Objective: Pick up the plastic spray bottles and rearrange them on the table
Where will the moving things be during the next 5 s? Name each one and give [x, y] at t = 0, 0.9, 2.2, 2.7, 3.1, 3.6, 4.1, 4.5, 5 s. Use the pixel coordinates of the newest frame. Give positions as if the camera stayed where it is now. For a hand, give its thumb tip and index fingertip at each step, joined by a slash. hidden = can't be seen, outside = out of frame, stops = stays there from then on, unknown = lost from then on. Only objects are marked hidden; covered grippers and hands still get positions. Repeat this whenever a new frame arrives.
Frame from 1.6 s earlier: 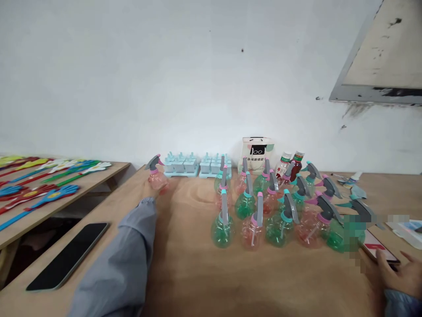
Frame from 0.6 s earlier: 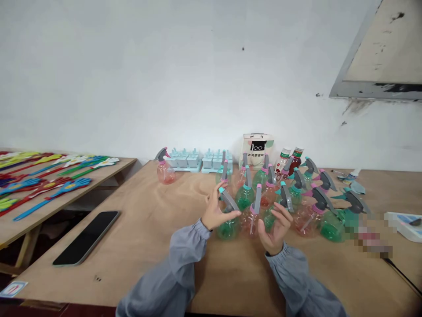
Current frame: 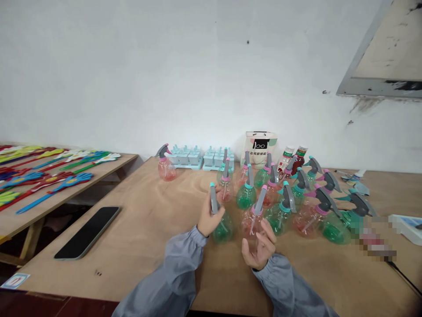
green spray bottle: [220, 220] [212, 249] [206, 247] [154, 210] [155, 208] [155, 193] [154, 179] stops
pink spray bottle: [254, 224] [250, 218] [250, 219] [250, 219] [250, 219] [248, 219] [247, 219] [235, 225] [222, 241]
left hand: [225, 206]/[219, 186] [217, 214]/[224, 211] [205, 211]/[211, 207] [160, 185]/[159, 177] [162, 201]/[149, 196] unknown
right hand: [246, 235]/[255, 233] [247, 216]/[257, 204] [247, 215]/[256, 203] [247, 215]/[255, 204] [247, 215]/[252, 205] [244, 216]/[248, 206] [245, 216]/[247, 206] [235, 229]/[239, 212] [293, 211]/[308, 206]

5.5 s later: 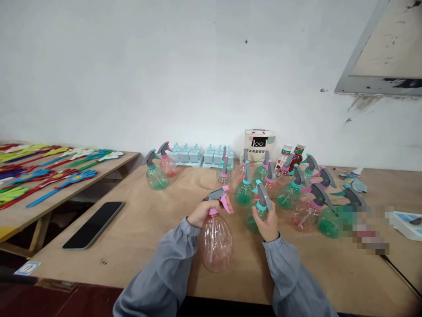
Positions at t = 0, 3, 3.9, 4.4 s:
pink spray bottle: [216, 237] hidden [137, 188] [137, 188]
green spray bottle: [258, 214] [257, 213] [223, 222] [218, 237]
pink spray bottle: [305, 213] [305, 213] [305, 213] [290, 216]
right hand: [255, 206]/[260, 200] [255, 207]/[259, 199] [301, 214]/[304, 206] [280, 209]/[294, 206]

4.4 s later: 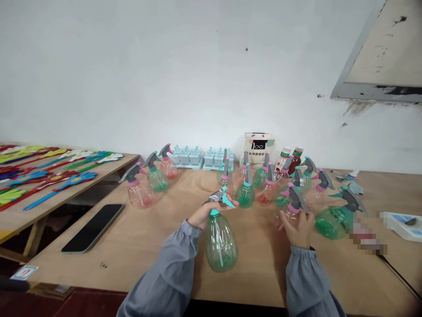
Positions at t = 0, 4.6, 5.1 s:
green spray bottle: [221, 239] [118, 212] [118, 212]
pink spray bottle: [290, 217] [231, 233] [221, 240]
left hand: [222, 209]/[229, 201] [234, 218]/[228, 199] [224, 210]/[226, 203]

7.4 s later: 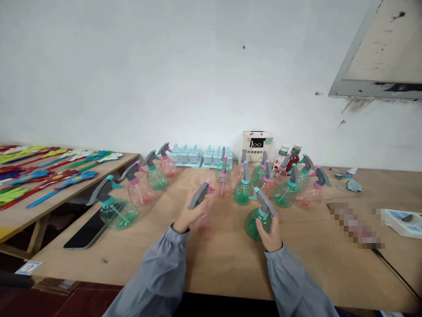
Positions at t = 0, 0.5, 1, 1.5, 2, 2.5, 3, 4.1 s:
pink spray bottle: hidden [178, 206] [181, 182] [183, 165] stops
green spray bottle: [258, 221] [259, 221] [259, 219] [259, 218] [241, 222] [206, 224] [196, 227] [218, 229]
pink spray bottle: [222, 183] [222, 183] [222, 183] [222, 183] [222, 183] [222, 183] [220, 185] [257, 213]
right hand: [257, 218]/[264, 206] [257, 218]/[264, 206] [257, 219]/[265, 205] [257, 220]/[265, 206] [235, 231]/[245, 212] [229, 204]/[231, 190] [215, 194]/[226, 179] [251, 220]/[261, 205]

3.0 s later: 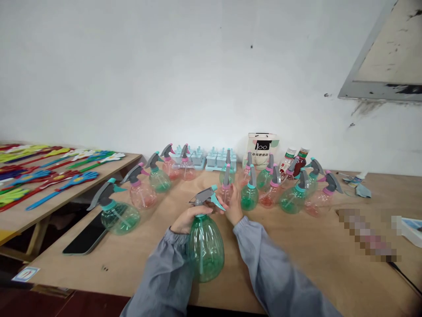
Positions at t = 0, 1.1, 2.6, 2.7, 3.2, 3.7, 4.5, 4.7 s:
green spray bottle: [205, 242] [228, 243] [223, 242] [207, 226] [187, 224] [175, 196] [178, 179] [178, 179]
pink spray bottle: [226, 190] [266, 223] [266, 223] [265, 222] [265, 223] [265, 223] [263, 223] [256, 224]
left hand: [213, 209]/[222, 201] [235, 218]/[239, 217] [227, 216]/[233, 213] [214, 212]/[222, 203] [192, 206]/[190, 188] [178, 192]/[168, 187] unknown
right hand: [219, 198]/[230, 183] [257, 227]/[268, 211] [257, 227]/[269, 211] [257, 227]/[268, 211] [257, 227]/[268, 211] [257, 227]/[268, 211] [254, 229]/[266, 212] [247, 232]/[260, 213]

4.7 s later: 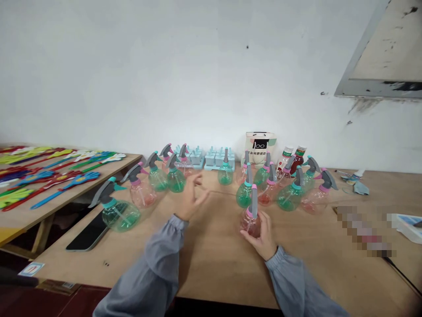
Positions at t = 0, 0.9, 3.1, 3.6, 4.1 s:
pink spray bottle: [251, 220] [218, 246] [168, 210] [159, 199] [160, 190]
green spray bottle: [245, 192] [245, 192] [248, 199] stops
left hand: [207, 190]/[198, 173] [230, 218]/[240, 210] [175, 191]/[173, 186] [171, 198]/[154, 194] [172, 186]/[159, 184]
right hand: [243, 229]/[256, 209] [251, 195]/[258, 183] [245, 202]/[255, 189] stops

